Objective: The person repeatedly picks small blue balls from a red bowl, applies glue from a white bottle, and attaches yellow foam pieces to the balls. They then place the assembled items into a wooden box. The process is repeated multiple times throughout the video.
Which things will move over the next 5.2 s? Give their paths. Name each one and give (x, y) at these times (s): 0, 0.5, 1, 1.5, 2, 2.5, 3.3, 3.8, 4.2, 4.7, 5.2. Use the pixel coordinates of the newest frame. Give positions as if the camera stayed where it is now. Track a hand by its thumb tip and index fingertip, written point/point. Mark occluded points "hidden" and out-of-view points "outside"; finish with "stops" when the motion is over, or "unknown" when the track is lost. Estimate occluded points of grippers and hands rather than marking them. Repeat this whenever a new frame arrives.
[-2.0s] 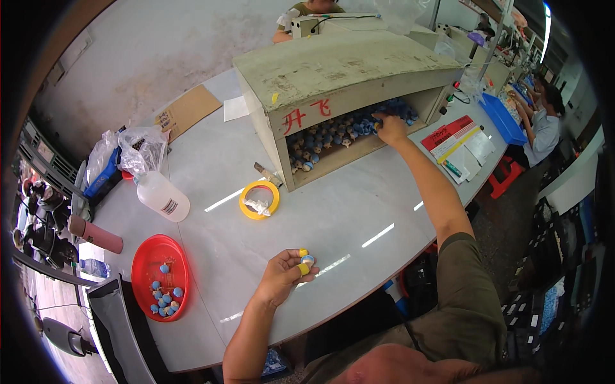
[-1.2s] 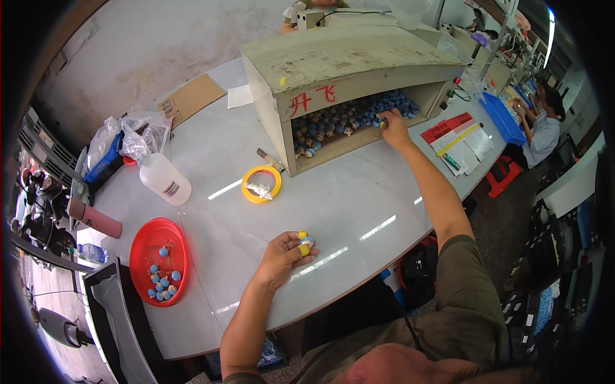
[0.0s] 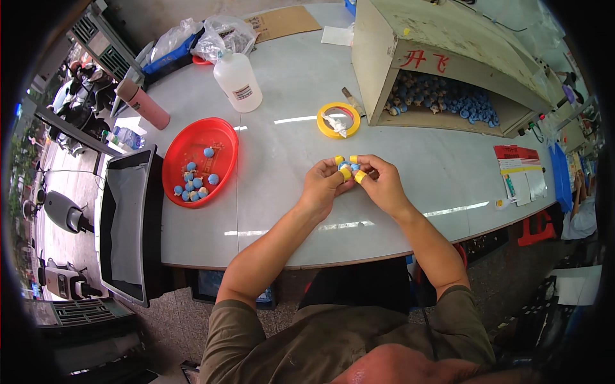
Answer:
left hand: (346, 168)/(342, 161) (349, 172)/(347, 165) (348, 169)/(345, 164) (340, 163)/(347, 163) (340, 166)/(347, 163) (346, 168)/(350, 165) (347, 170)/(351, 168) (347, 166)/(350, 168) (346, 168)/(351, 173) stops
right hand: (357, 174)/(355, 161) (363, 176)/(358, 165) (361, 175)/(361, 167) (362, 170)/(363, 160) (363, 168)/(364, 158) (365, 171)/(364, 160) (367, 176)/(363, 167) (359, 173)/(359, 169) (354, 171)/(358, 176) stops

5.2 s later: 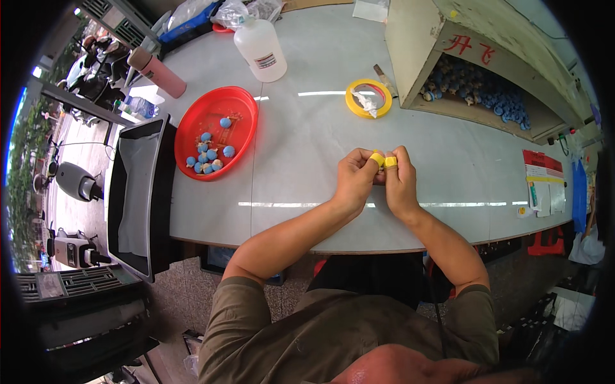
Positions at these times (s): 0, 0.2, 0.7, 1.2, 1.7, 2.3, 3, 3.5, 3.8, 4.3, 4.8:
left hand: (378, 154)/(380, 157) (382, 153)/(383, 156) (382, 151)/(383, 155) (374, 143)/(376, 142) (373, 156)/(374, 151) stops
right hand: (388, 153)/(390, 162) (391, 153)/(393, 163) (391, 152)/(391, 160) (391, 150)/(387, 144) (385, 158)/(382, 154) (385, 160)/(382, 156) (386, 160)/(383, 156) (387, 157)/(384, 152) stops

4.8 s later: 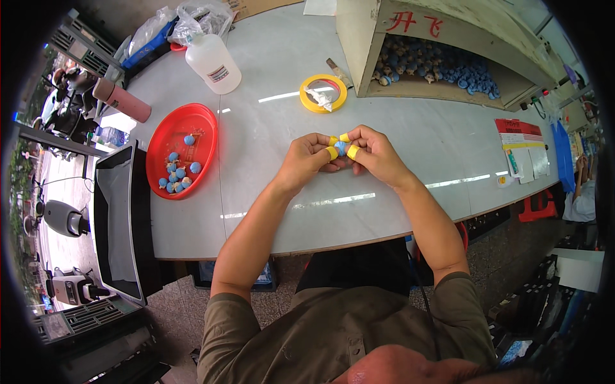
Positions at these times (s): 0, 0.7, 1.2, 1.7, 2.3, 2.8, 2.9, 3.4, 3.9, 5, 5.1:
small blue-haired doll head: (340, 148) (340, 149) (305, 127) hidden hidden hidden hidden hidden hidden hidden hidden
blue doll cap piece: (342, 148) (342, 148) (307, 126) hidden hidden hidden hidden hidden hidden hidden hidden
small blue-haired doll head: hidden hidden hidden hidden (363, 154) (352, 172) (356, 178) (356, 176) (360, 188) (357, 183) (357, 183)
small white glue bottle: (504, 180) (504, 180) (504, 180) (504, 180) (504, 180) (504, 180) (505, 190) (409, 154) (394, 200) (383, 203) (383, 203)
left hand: (331, 146)/(337, 145) (334, 149)/(337, 147) (308, 123)/(305, 124) (191, 151)/(171, 143) (359, 158)/(357, 145) (357, 170)/(356, 162) (360, 179)/(360, 171) (358, 179)/(359, 167) (359, 193)/(363, 181) (361, 184)/(361, 177) (360, 184)/(361, 176)
right hand: (348, 148)/(343, 143) (346, 150)/(345, 147) (354, 133)/(351, 125) (420, 86)/(428, 78) (362, 160)/(373, 147) (490, 186)/(512, 195) (499, 183)/(516, 190) (402, 168)/(408, 150) (381, 199)/(388, 184) (372, 203)/(381, 190) (372, 203)/(380, 191)

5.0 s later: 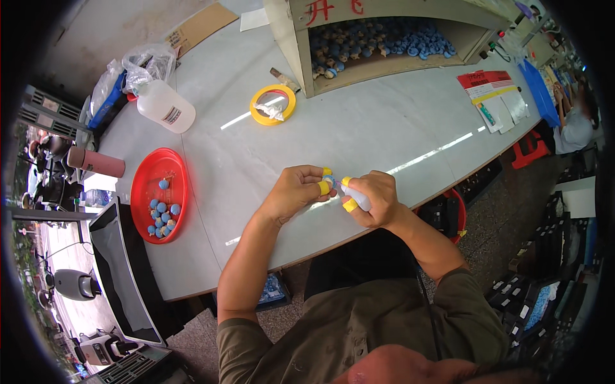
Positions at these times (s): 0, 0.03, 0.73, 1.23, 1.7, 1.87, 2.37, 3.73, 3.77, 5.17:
small blue-haired doll head: (328, 182) (328, 182) (327, 182) (328, 182) (327, 182) (328, 183) (322, 174) (319, 168) (318, 168) (304, 147)
small white glue bottle: (356, 197) (356, 197) (354, 195) (357, 197) (358, 197) (356, 195) (384, 171) hidden hidden (478, 133)
left hand: (331, 184)/(331, 175) (330, 183)/(331, 175) (330, 184)/(329, 175) (329, 183)/(330, 175) (329, 183)/(330, 176) (331, 184)/(332, 176) (321, 176)/(324, 167) (317, 173)/(315, 161) (318, 173)/(316, 162) (292, 149)/(298, 143)
right hand: (345, 199)/(349, 184) (345, 200)/(349, 185) (343, 198)/(348, 184) (345, 199)/(349, 185) (346, 199)/(351, 185) (343, 197)/(348, 183) (377, 174)/(381, 157) (409, 59)/(404, 46) (408, 58)/(403, 45) (316, 147)/(306, 134)

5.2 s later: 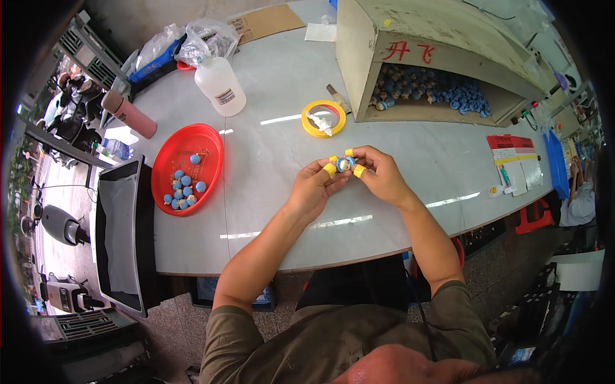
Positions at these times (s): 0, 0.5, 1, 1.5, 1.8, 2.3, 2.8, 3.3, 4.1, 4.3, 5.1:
left hand: (332, 164)/(338, 160) (336, 168)/(340, 164) (338, 169)/(341, 165) (340, 169)/(343, 167) (338, 166)/(341, 164) (343, 164)/(346, 168) (347, 169)/(348, 173) (347, 171)/(350, 173) (349, 169)/(351, 171) (345, 165)/(345, 164) (340, 169)/(339, 165)
right hand: (354, 168)/(349, 154) (356, 172)/(350, 159) (357, 176)/(351, 163) (356, 175)/(350, 164) (351, 171)/(349, 166) (351, 161)/(355, 173) (354, 165)/(359, 178) (357, 164)/(360, 178) (359, 165)/(360, 177) (356, 159)/(353, 166) (351, 171)/(345, 164)

